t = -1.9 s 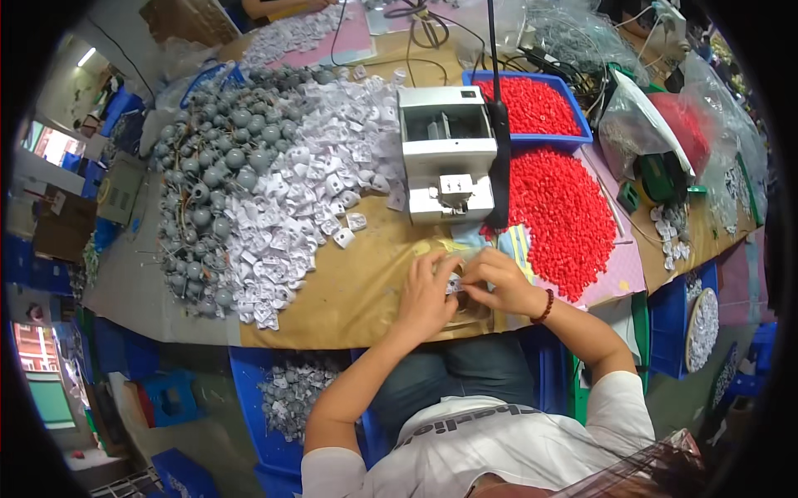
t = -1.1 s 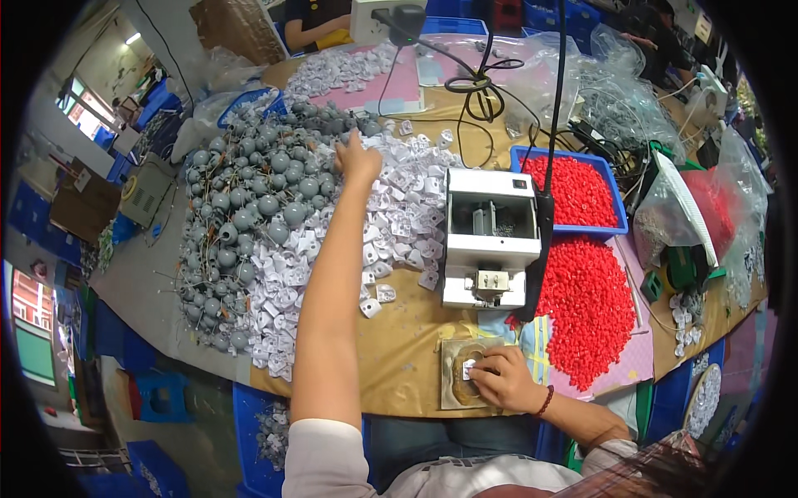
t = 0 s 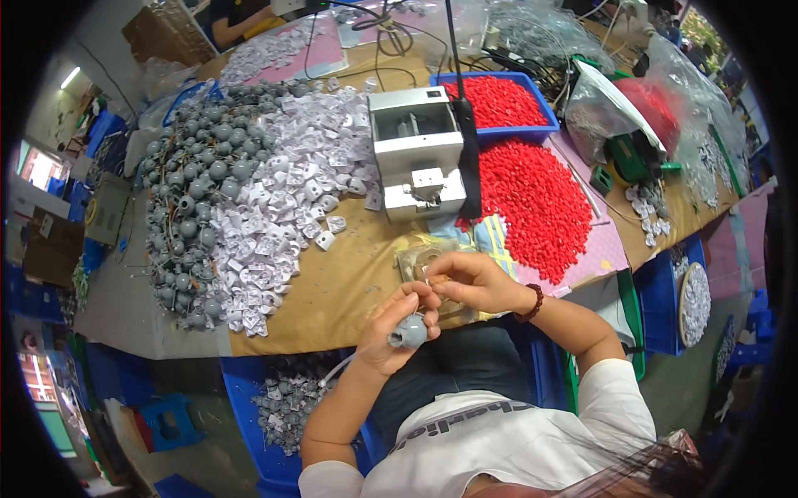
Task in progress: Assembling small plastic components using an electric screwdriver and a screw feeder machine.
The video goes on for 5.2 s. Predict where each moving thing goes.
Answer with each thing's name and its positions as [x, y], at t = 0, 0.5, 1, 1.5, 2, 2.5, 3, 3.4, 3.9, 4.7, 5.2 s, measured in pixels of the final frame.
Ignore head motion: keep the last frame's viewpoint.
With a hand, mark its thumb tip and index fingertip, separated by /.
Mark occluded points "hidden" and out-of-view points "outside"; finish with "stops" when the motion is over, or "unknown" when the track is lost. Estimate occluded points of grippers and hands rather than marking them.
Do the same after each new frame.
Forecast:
black electric screwdriver: [468, 158] [468, 158] [468, 158] [468, 158] [468, 158] [468, 158] [469, 157] [532, 121] [425, 110] [459, 208] [463, 235]
gray ball parts on a cord: [409, 331] [426, 321] [411, 299] [437, 279] [453, 257] [432, 264] [434, 262] [434, 263] [433, 265] hidden hidden
left hand: [407, 298]/[423, 292] [430, 322]/[431, 310] [414, 313]/[420, 292] [420, 302]/[430, 276] [419, 298]/[431, 279] [424, 294]/[426, 279] [433, 282]/[428, 261] [433, 283]/[427, 263] [433, 282]/[427, 263] stops
right hand: [436, 291]/[425, 277] [440, 288]/[435, 279] [451, 303]/[442, 288] [480, 279]/[471, 260] [457, 261]/[448, 249] [434, 275]/[442, 260] [469, 162]/[480, 139] [466, 137]/[491, 92] [392, 128]/[404, 98] [421, 238]/[429, 217] [423, 263]/[424, 221]

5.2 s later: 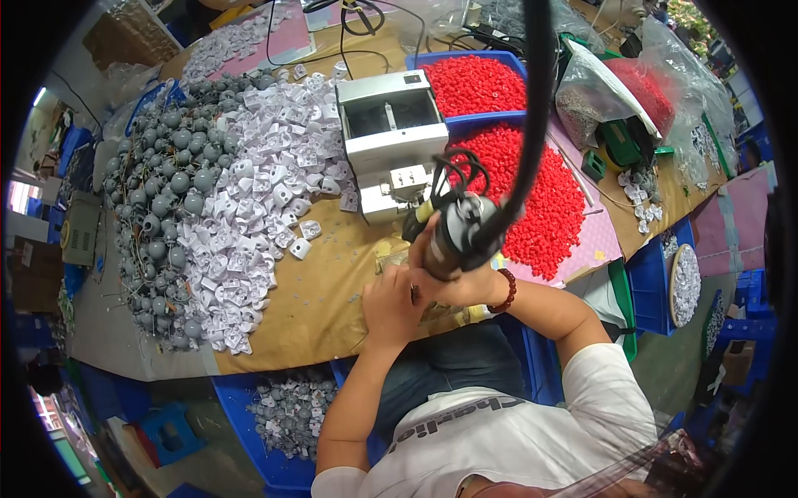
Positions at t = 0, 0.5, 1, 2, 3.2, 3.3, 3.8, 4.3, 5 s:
black electric screwdriver: [451, 239] [466, 269] [447, 237] [458, 160] stops
white plastic housing: hidden hidden hidden hidden hidden [336, 284] [425, 285] [420, 280] [420, 280]
left hand: [420, 290]/[413, 274] [423, 287]/[411, 279] [415, 289]/[406, 269] [420, 292]/[414, 267] [328, 286]/[323, 273] [342, 301]/[342, 290] [426, 302]/[424, 293] [297, 252]/[289, 237] [217, 143]/[208, 132]
right hand: [410, 277]/[407, 229] [411, 303]/[409, 256] [410, 270]/[420, 253] [404, 237]/[408, 240] [508, 205]/[503, 199] [507, 209]/[503, 202] [488, 215]/[489, 213] [494, 209]/[492, 205] [444, 278]/[444, 269]

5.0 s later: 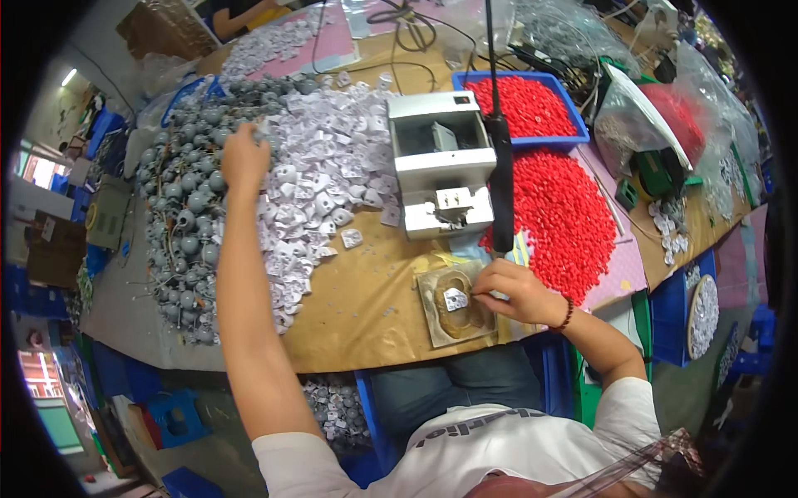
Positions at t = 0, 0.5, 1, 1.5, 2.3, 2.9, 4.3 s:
gray ball parts on a cord: [256, 134] [248, 180] [394, 305] [403, 319] [417, 339] [422, 327] [456, 284]
gray ball parts on a cord: hidden [256, 134] [348, 260] [401, 253] [397, 259] stops
small red plastic piece: [470, 294] hidden hidden hidden [455, 300] hidden hidden
left hand: [261, 142]/[252, 130] [246, 182]/[243, 168] [401, 315]/[391, 295] [408, 299]/[391, 267] [433, 333]/[429, 325] [438, 333]/[439, 320] [448, 317]/[452, 302]
right hand: [479, 298]/[481, 290] [463, 311]/[461, 301] [379, 275]/[371, 267] [399, 330]/[374, 319] [467, 317]/[462, 310] [471, 318]/[464, 307] [462, 296]/[458, 273]

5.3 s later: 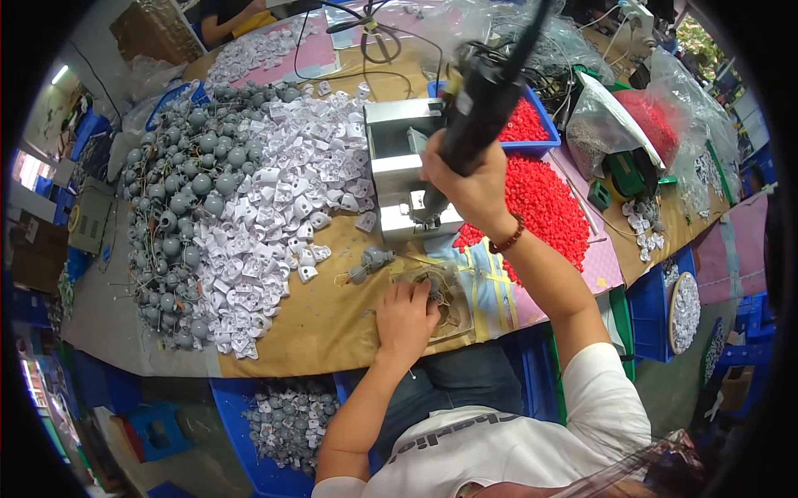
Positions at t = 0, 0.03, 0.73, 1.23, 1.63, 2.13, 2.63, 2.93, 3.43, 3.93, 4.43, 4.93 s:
black electric screwdriver: [469, 127] [461, 126] [465, 226] [471, 262] [466, 272] [499, 189] [475, 185] stops
white plastic housing: [433, 299] [434, 300] hidden hidden hidden [435, 300] [423, 307] [416, 311] hidden hidden hidden hidden
gray ball parts on a cord: [430, 286] [432, 288] hidden hidden hidden [433, 286] [431, 293] [417, 316] hidden hidden hidden hidden
white plastic housing: hidden hidden hidden hidden hidden hidden hidden hidden hidden [329, 269] [435, 298] [426, 296]
left hand: [431, 305]/[426, 285] [431, 304]/[426, 285] [431, 304]/[422, 289] [429, 307]/[424, 292] [429, 305]/[423, 289] [429, 305]/[421, 285] [430, 308]/[424, 292] [407, 334]/[404, 316] [312, 309]/[309, 292] [336, 286]/[333, 278] [430, 306]/[432, 300] [405, 304]/[391, 282]
right hand: [427, 157]/[443, 113] [419, 155]/[434, 117] [423, 261]/[431, 234] [419, 300]/[426, 271] [418, 306]/[419, 259] [486, 198]/[496, 178] [423, 263]/[425, 260] [424, 280]/[418, 274] [506, 242]/[502, 238] [505, 252]/[505, 249] [451, 302]/[452, 296] [438, 310]/[434, 302]

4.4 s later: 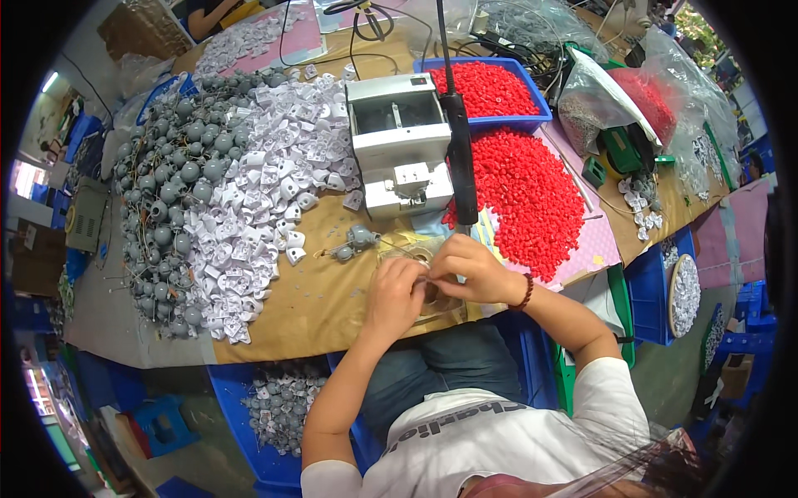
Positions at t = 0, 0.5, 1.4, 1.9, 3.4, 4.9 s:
gray ball parts on a cord: [358, 239] [358, 239] [395, 349] [413, 335] [429, 274] [418, 263]
left hand: [419, 284]/[419, 278] [393, 283]/[378, 261] [385, 297]/[394, 288] [410, 322]/[418, 312] [408, 305]/[414, 277] [419, 282]/[415, 262]
right hand: [439, 279]/[439, 273] [427, 288]/[422, 280] [426, 292]/[409, 263] [437, 300]/[428, 289] [469, 274]/[460, 255] [453, 165]/[470, 136]

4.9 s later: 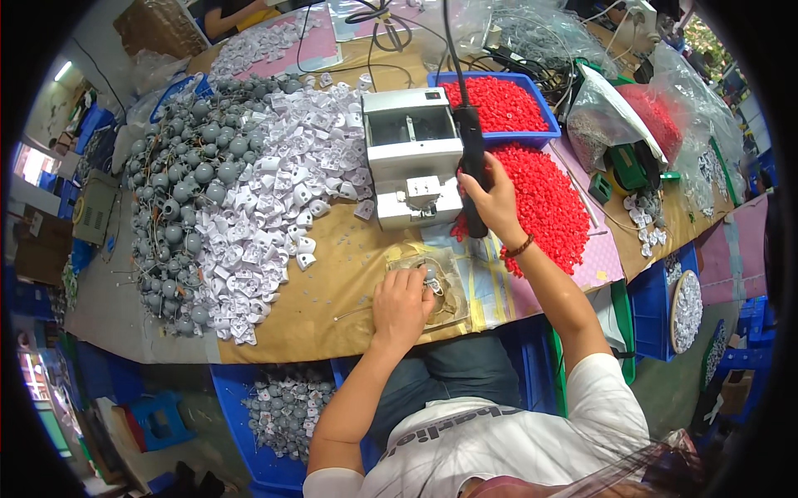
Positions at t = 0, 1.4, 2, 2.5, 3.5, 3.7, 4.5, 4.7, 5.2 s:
black electric screwdriver: [473, 169] [457, 219] [458, 248] [489, 177] [468, 171] stops
left hand: [427, 291]/[424, 272] [426, 292]/[419, 276] [429, 292]/[419, 279] [427, 294]/[420, 276] [342, 400]/[344, 381] [315, 323]/[313, 308] [422, 298]/[417, 286] [428, 296]/[419, 276] [240, 186]/[240, 161]
right hand: [465, 179]/[482, 151] [415, 256]/[422, 222] [415, 281]/[422, 252] [474, 209]/[484, 188] [496, 238]/[494, 234] [508, 229]/[505, 225] [470, 264]/[470, 257] [436, 296]/[436, 288] [437, 298]/[432, 289]

